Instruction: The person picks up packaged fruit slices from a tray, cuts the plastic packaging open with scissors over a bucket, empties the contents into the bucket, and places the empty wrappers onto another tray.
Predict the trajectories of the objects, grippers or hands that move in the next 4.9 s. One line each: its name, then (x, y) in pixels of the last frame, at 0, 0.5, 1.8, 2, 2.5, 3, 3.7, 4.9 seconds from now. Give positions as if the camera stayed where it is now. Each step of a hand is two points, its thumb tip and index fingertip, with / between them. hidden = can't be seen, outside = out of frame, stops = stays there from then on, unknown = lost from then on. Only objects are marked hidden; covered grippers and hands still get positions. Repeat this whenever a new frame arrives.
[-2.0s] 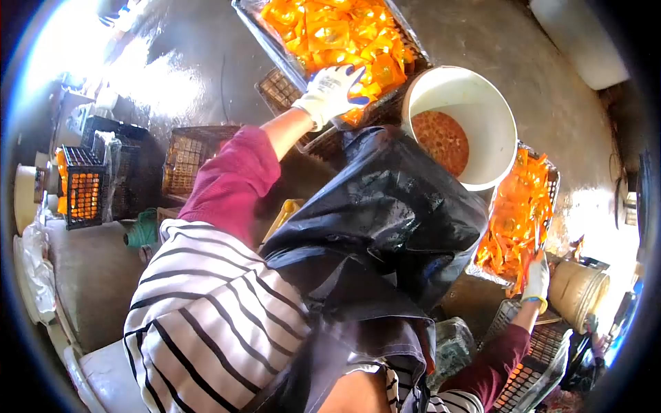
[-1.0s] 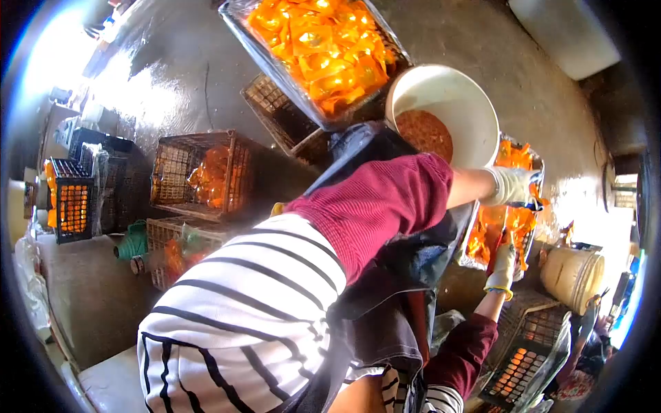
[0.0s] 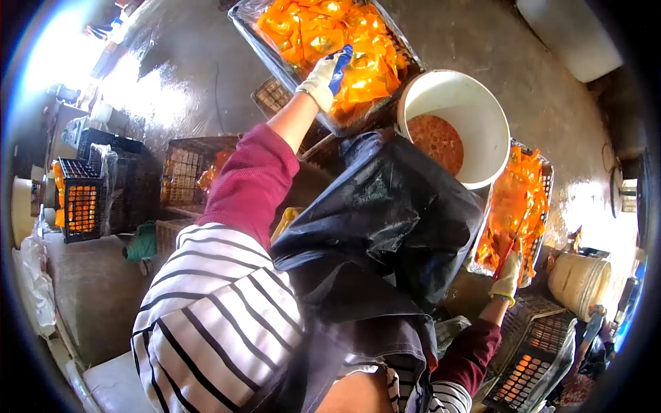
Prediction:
red-handled scissors: (514, 243) (511, 224) (517, 233) (519, 230) (515, 228) (520, 229) (523, 232) (517, 282)
orange fruit packet: (356, 70) (411, 72) (530, 201) (529, 200) (529, 204) (525, 204) (522, 206) hidden
left hand: (349, 51)/(354, 54) (404, 52)/(406, 55) (539, 191)/(530, 185) (540, 191)/(533, 184) (528, 207)/(521, 206) (524, 204)/(517, 200) (527, 203)/(524, 199) (448, 81)/(446, 79)
right hand: (507, 235)/(506, 232) (504, 219)/(508, 205) (511, 228)/(509, 226) (519, 225)/(510, 224) (506, 229)/(504, 229) (520, 225)/(507, 227) (524, 227)/(510, 228) (519, 288)/(519, 291)

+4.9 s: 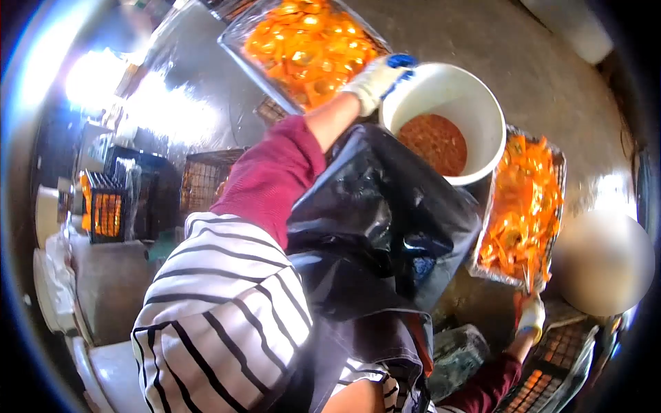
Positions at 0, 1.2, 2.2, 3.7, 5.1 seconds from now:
red-handled scissors: (528, 286) (516, 210) (528, 234) (524, 285) (517, 252)
orange fruit packet: hidden (429, 75) (537, 205) hidden hidden
left hand: (411, 71)/(412, 69) (430, 63)/(438, 67) (537, 193)/(536, 191) (475, 98)/(471, 91) (384, 51)/(387, 60)
right hand: (529, 294)/(530, 297) (513, 206)/(519, 188) (525, 227)/(520, 222) (521, 287)/(526, 288) (514, 255)/(520, 251)

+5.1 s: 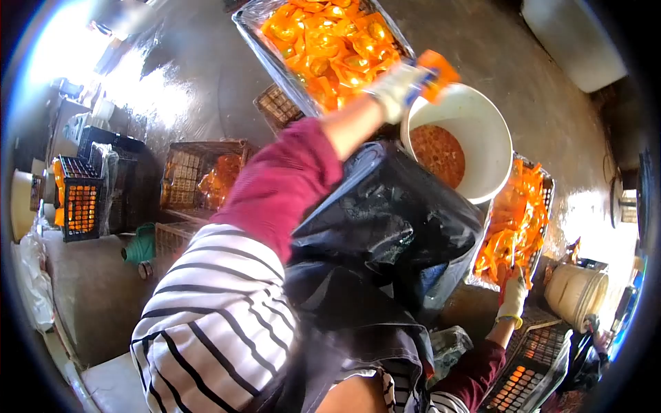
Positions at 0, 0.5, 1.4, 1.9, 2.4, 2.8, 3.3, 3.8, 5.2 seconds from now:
red-handled scissors: (510, 266) (515, 279) (512, 260) (514, 258) (515, 267) (516, 219) (485, 168) (477, 158) (474, 155)
orange fruit packet: hidden hidden (354, 83) (466, 98) (482, 123) (494, 143) (467, 126) (469, 123) (473, 124)
left hand: (435, 73)/(433, 81) (480, 147)/(478, 117) (347, 63)/(370, 67) (479, 100)/(476, 96) (518, 169)/(524, 165) (504, 129)/(508, 138) (466, 107)/(466, 114) (459, 129)/(454, 127) (472, 117)/(469, 120)
right hand: (508, 269)/(512, 266) (510, 278)/(511, 271) (512, 253)/(512, 247) (502, 264)/(512, 252) (508, 264)/(513, 259) (506, 220)/(513, 211) (473, 166)/(473, 166) (471, 162)/(471, 157) (467, 152)/(458, 151)

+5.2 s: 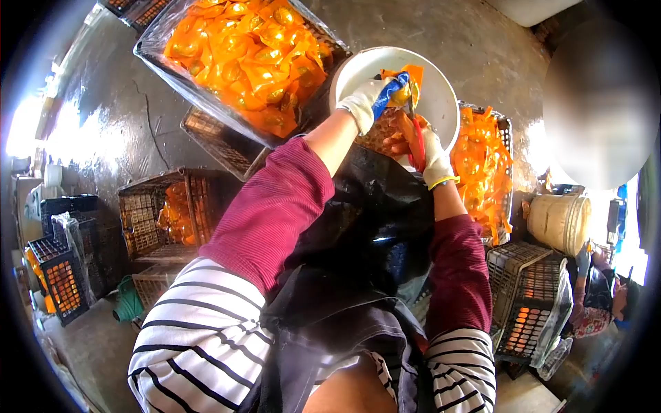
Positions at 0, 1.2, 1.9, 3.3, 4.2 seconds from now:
red-handled scissors: (414, 120) (421, 118) (426, 118) (432, 119) (431, 122)
orange fruit packet: hidden hidden hidden (259, 42) (233, 94)
left hand: (403, 80)/(401, 84) (405, 94)/(397, 97) (308, 72)/(311, 68) (238, 26)/(249, 26) (198, 85)/(223, 63)
right hand: (405, 118)/(396, 119) (416, 117)/(410, 114) (425, 122)/(420, 118) (428, 114)/(421, 109) (433, 115)/(421, 110)

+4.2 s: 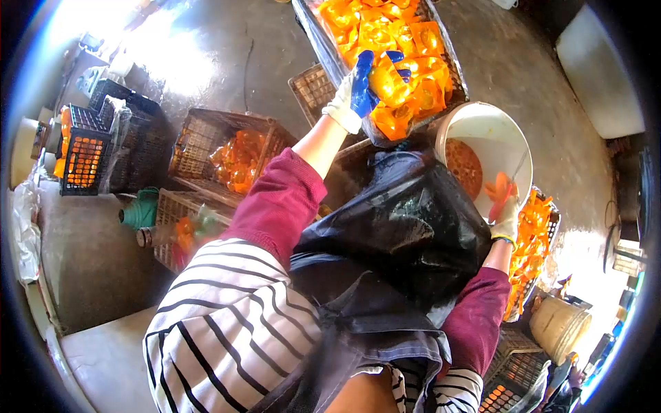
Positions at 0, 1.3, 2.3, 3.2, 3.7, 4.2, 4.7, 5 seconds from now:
red-handled scissors: (509, 188) (498, 182) (499, 176) (509, 190) (533, 230) (527, 269) (528, 270) (536, 241)
orange fruit packet: hidden hidden (456, 83) (520, 159) (549, 209) (538, 254) (541, 258) (546, 222)
left hand: (367, 56)/(388, 51) (319, 94)/(308, 72) (446, 65)/(451, 69) (516, 142)/(514, 138) (539, 214)/(539, 210) (539, 246)/(535, 248) (548, 248)/(547, 248) (546, 211)/(537, 207)
right hand: (513, 182)/(504, 174) (499, 177)/(492, 173) (494, 178)/(493, 170) (505, 193)/(509, 187) (526, 225)/(528, 226) (520, 272)/(512, 274) (526, 268)/(514, 269) (534, 238)/(520, 244)

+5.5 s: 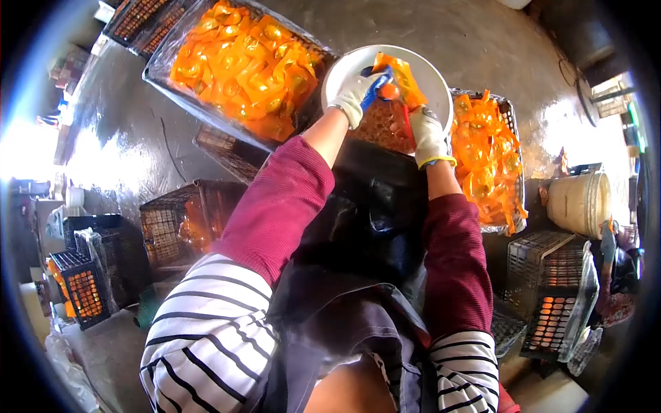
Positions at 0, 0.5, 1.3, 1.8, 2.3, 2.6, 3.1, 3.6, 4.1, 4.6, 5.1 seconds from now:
red-handled scissors: (402, 103) (422, 100) (438, 108) (423, 113) (402, 103) (380, 107) (396, 104) (386, 103) (389, 108) (391, 107) (397, 101)
orange fruit packet: (399, 81) (410, 66) hidden hidden hidden hidden hidden hidden hidden hidden hidden
orange fruit packet: hidden hidden hidden (247, 58) (343, 72) (362, 80) (384, 73) (376, 78) (373, 75) (380, 79) (383, 66)
left hand: (386, 73)/(389, 74) (350, 60)/(346, 58) (305, 59)/(296, 39) (232, 51)/(241, 47) (338, 54)/(341, 59) (352, 54)/(361, 57) (367, 85)/(367, 79) (358, 79)/(354, 76) (369, 66)/(371, 63) (370, 78)/(363, 78) (324, 60)/(315, 58)
right hand: (405, 117)/(410, 121) (411, 90)/(410, 88) (444, 95)/(428, 94) (433, 96)/(418, 92) (395, 106)/(390, 99) (373, 112)/(371, 106) (388, 107)/(388, 103) (380, 108)/(382, 101) (380, 110)/(376, 107) (388, 107)/(384, 101) (387, 101)/(380, 103)

